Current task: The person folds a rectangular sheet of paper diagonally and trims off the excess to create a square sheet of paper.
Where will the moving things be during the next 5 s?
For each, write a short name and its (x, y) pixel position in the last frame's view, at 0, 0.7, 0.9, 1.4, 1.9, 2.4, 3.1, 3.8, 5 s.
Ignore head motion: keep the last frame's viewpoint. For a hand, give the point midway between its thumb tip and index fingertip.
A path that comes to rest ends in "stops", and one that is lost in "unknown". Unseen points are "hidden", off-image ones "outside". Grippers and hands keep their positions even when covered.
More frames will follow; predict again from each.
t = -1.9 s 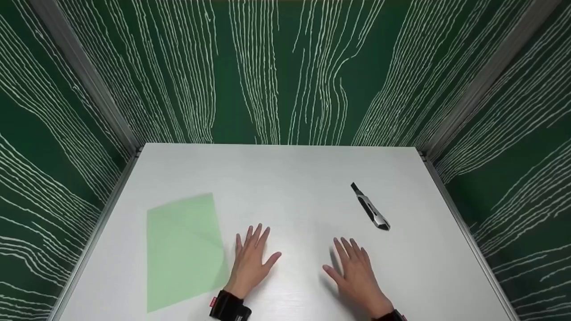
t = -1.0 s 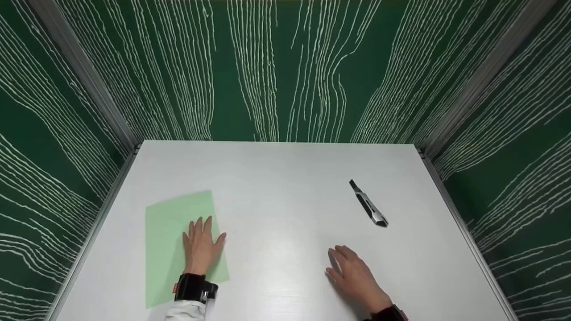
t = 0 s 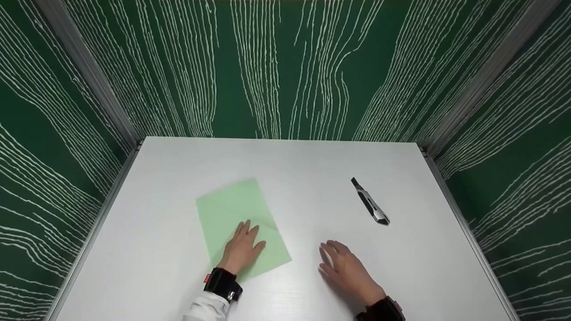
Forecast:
light green sheet of paper: (241, 229) (271, 236) (274, 236) (281, 235) (286, 233) (291, 231) (299, 235) (305, 230) (309, 230)
left hand: (272, 232) (296, 242) (285, 236) (283, 249) (256, 216) (259, 218) (270, 225) (274, 237) (281, 241)
right hand: (332, 252) (318, 259) (319, 258) (325, 255) (332, 245) (338, 237) (341, 224) (331, 219) (313, 241)

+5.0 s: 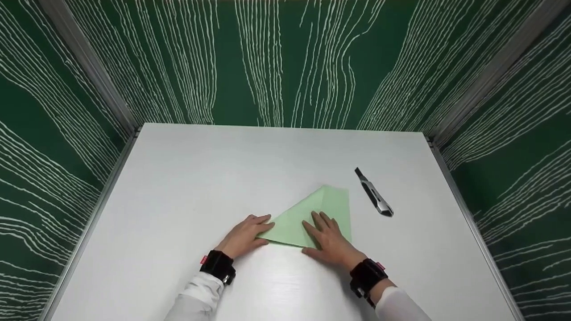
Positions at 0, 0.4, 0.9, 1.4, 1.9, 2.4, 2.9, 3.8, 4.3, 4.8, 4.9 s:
left hand: (283, 232) (278, 232) (275, 231) (275, 232) (275, 231) (287, 233) (290, 232) (295, 237) stops
right hand: (315, 232) (319, 225) (323, 221) (323, 221) (323, 221) (324, 221) (326, 223) (323, 219) (321, 217) stops

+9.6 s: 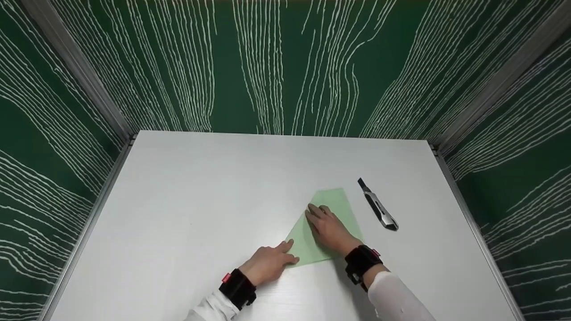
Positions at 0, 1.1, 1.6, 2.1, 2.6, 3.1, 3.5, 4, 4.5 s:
light green sheet of paper: (323, 231) (324, 232) (323, 232) (323, 233) (320, 226) (304, 223) (303, 226) (301, 226) (297, 229)
left hand: (303, 261) (303, 262) (300, 265) (300, 265) (301, 264) (290, 237) (279, 210) (278, 201) (280, 212)
right hand: (320, 216) (319, 233) (321, 234) (322, 237) (323, 246) (323, 240) stops

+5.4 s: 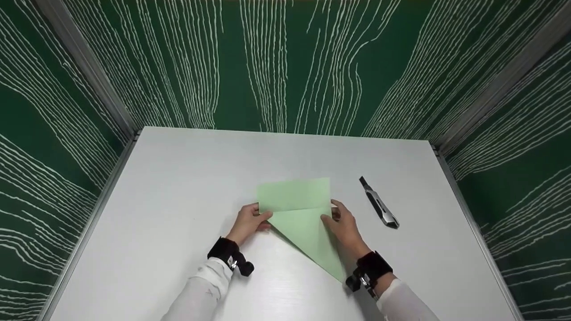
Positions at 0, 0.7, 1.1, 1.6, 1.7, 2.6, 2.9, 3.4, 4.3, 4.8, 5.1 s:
light green sheet of paper: (302, 219) (304, 220) (304, 219) (304, 219) (303, 220) (309, 229) (309, 229) (308, 231) (305, 227) (308, 226) (311, 229)
left hand: (284, 211) (284, 209) (282, 208) (282, 208) (282, 207) (278, 210) (277, 210) (284, 213) (288, 207) (289, 212) (295, 222)

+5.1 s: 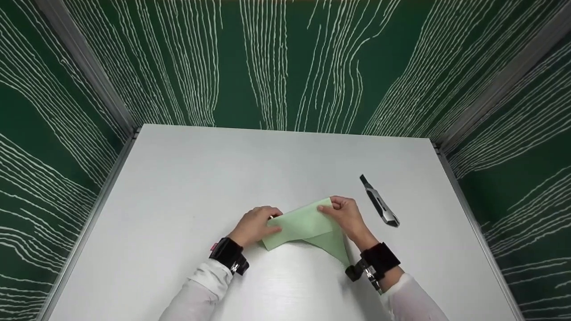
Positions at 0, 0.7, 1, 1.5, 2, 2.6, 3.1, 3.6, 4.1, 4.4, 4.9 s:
light green sheet of paper: (311, 227) (307, 226) (306, 226) (306, 225) (297, 216) (298, 215) (302, 221) (300, 226) (302, 228) (303, 230) (305, 233)
left hand: (295, 221) (304, 220) (306, 216) (304, 213) (295, 205) (292, 205) (299, 210) (305, 212) (310, 218) (313, 221) (309, 223)
right hand: (330, 205) (327, 209) (330, 210) (328, 208) (327, 209) (333, 208) (326, 197) (325, 199) (324, 196) (321, 197) (329, 198)

